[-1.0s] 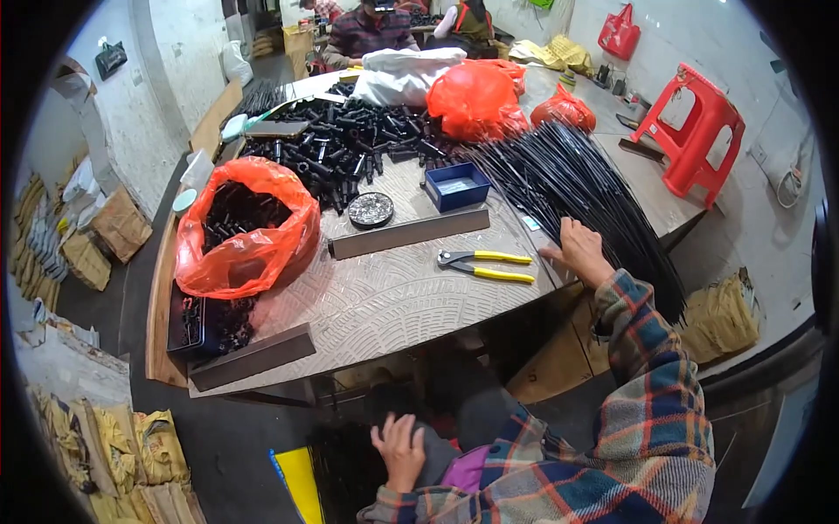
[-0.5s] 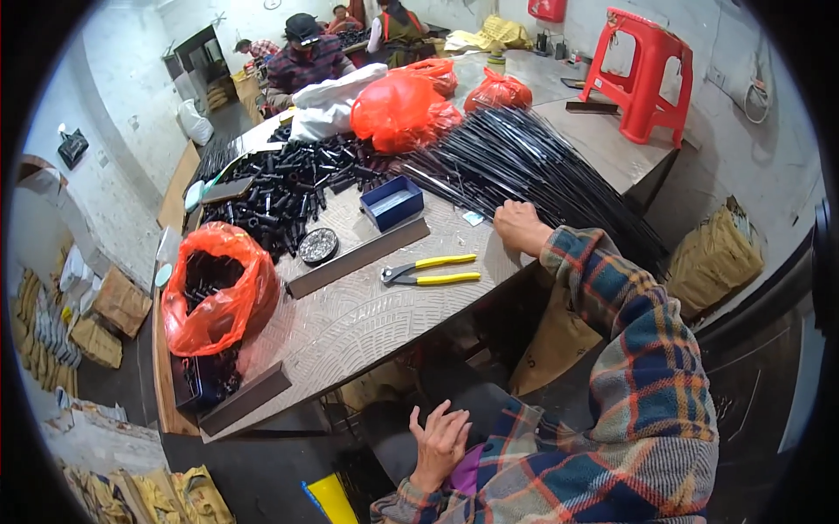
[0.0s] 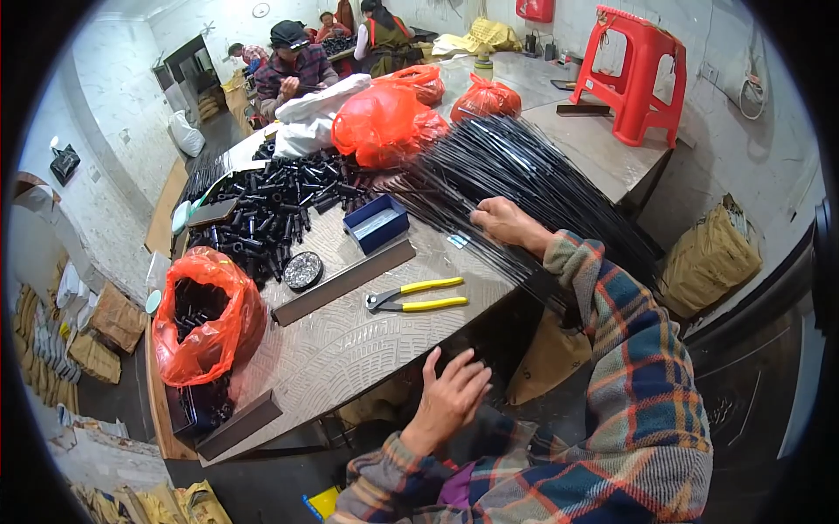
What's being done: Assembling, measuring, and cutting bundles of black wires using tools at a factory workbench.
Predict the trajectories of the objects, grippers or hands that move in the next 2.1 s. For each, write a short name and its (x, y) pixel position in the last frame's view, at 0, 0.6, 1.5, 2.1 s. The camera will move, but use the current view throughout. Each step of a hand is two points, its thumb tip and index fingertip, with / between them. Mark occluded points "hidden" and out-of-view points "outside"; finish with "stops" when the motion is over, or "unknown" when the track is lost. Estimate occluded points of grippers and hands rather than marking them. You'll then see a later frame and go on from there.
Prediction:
small bundle of long black wires: (478, 219) (465, 143) (390, 194) (312, 290)
left hand: (485, 388)/(489, 367) (533, 278)/(515, 238) (391, 219)/(385, 202) (327, 296)/(337, 264)
right hand: (475, 220)/(481, 225) (455, 129)/(458, 140) (388, 217)/(387, 227) (363, 312)/(357, 315)

